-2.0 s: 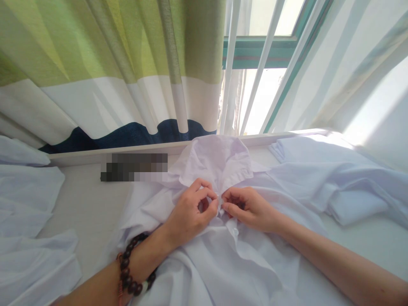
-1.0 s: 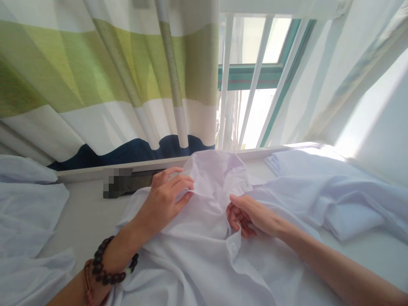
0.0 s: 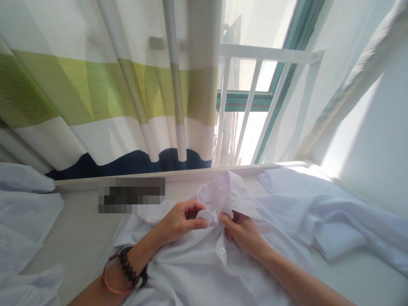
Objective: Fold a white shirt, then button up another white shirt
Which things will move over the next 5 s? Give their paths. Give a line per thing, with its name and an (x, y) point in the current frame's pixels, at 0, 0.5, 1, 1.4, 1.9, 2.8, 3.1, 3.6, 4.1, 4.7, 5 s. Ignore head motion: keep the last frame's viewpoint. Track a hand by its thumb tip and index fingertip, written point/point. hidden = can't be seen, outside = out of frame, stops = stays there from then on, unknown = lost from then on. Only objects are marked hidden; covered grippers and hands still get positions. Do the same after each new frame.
left hand: (210, 223)/(208, 216) (209, 213)/(207, 217) (213, 222)/(207, 230) (209, 223)/(213, 223) (212, 223)/(210, 221) (210, 218)/(212, 220) (211, 220)/(213, 222) (211, 221)/(213, 222) (211, 222)/(213, 223) (210, 224)/(213, 225) (211, 226)/(213, 231)
right hand: (218, 214)/(225, 224) (219, 211)/(227, 230) (214, 225)/(217, 234) (215, 224)/(217, 229) (217, 221)/(224, 236) (218, 218)/(226, 234) (216, 222)/(227, 236) (220, 224)/(229, 238) (221, 224)/(230, 239) (219, 231)/(229, 239) unknown

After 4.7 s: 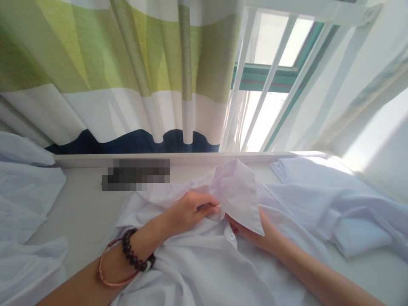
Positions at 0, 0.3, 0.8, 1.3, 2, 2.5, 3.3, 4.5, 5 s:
left hand: (218, 210)/(220, 211) (219, 212)/(221, 217) (222, 212)/(220, 206) (217, 206)/(218, 210) (216, 208)/(217, 212) (216, 209)/(213, 215) (218, 202)/(217, 212) (221, 214)/(217, 218) (216, 209)/(211, 214)

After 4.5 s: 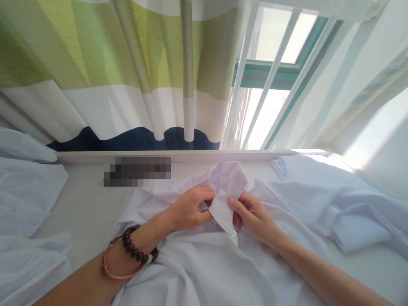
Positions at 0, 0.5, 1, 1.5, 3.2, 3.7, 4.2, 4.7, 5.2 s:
white collared button-up shirt: (222, 242) (223, 242) (221, 240) (227, 237) (227, 231) (209, 239) (224, 224) (228, 225) (227, 227)
left hand: (222, 210)/(217, 214) (217, 206)/(211, 210) (208, 182)/(211, 177) (202, 164)/(195, 165) (215, 181)/(213, 179) (217, 195)/(205, 198) (220, 172)/(208, 169) (198, 181)/(206, 160) (216, 177)/(221, 176)
right hand: (228, 197)/(234, 213) (231, 192)/(234, 200) (243, 180)/(250, 164) (258, 163)/(258, 161) (243, 170)/(250, 169) (229, 193)/(229, 187) (239, 163)/(240, 162) (246, 155)/(237, 157) (240, 156)/(235, 167)

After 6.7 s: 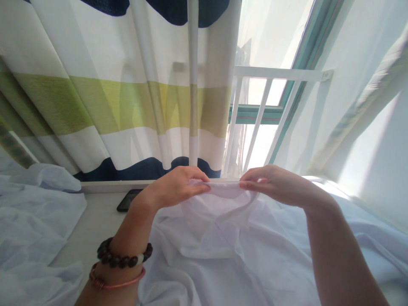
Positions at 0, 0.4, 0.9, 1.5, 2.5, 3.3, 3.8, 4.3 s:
left hand: (211, 187)/(211, 189) (215, 190)/(213, 192) (217, 187)/(215, 192) (200, 187)/(198, 190) (207, 181)/(203, 184) (202, 183)/(200, 185) (218, 184)/(214, 184) (213, 185)/(214, 190)
right hand: (240, 185)/(240, 192) (225, 196)/(227, 187) (221, 186)/(218, 194) (232, 186)/(228, 193) (222, 180)/(226, 201) (228, 174)/(227, 172) (226, 176)/(219, 170) (227, 190)/(227, 185)

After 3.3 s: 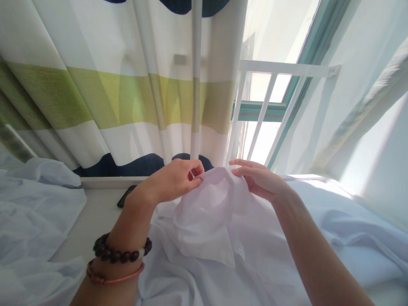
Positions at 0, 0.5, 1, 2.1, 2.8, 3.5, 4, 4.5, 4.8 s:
left hand: (203, 180)/(202, 182) (220, 181)/(216, 181) (215, 182)/(215, 187) (217, 188)/(214, 189) (213, 185)/(210, 191) (205, 186)/(204, 184) (193, 191)/(198, 187) (216, 187)/(212, 191) (203, 202)/(201, 199)
right hand: (231, 171)/(229, 169) (229, 173)/(221, 167) (230, 188)/(229, 182) (238, 194)/(240, 200) (250, 190)/(245, 200) (248, 187)/(246, 190) (240, 181)/(238, 186) (232, 187)/(229, 183) (231, 183)/(231, 189)

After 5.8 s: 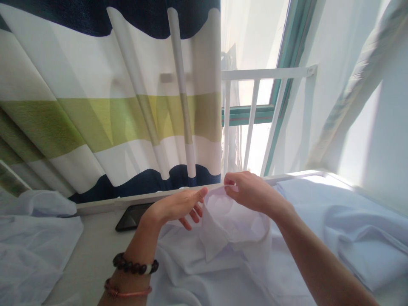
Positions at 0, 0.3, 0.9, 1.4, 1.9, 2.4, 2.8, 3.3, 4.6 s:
white collared button-up shirt: (226, 258) (229, 258) (229, 256) (229, 259) (230, 258) (234, 264) (230, 251) (227, 257) (227, 256)
left hand: (211, 189)/(205, 206) (215, 196)/(213, 205) (209, 200)/(215, 187) (210, 202)/(221, 191) (213, 191)/(207, 181) (227, 218)/(224, 201) (208, 178)/(203, 183) (198, 200)/(205, 191) (200, 188)/(202, 188)
right hand: (230, 187)/(228, 191) (233, 189)/(230, 190) (230, 189)/(233, 190) (226, 190)/(227, 192) (229, 181)/(232, 189) (256, 205)/(259, 206) (235, 166)/(233, 162) (234, 208)/(228, 197) (225, 193)/(234, 195)

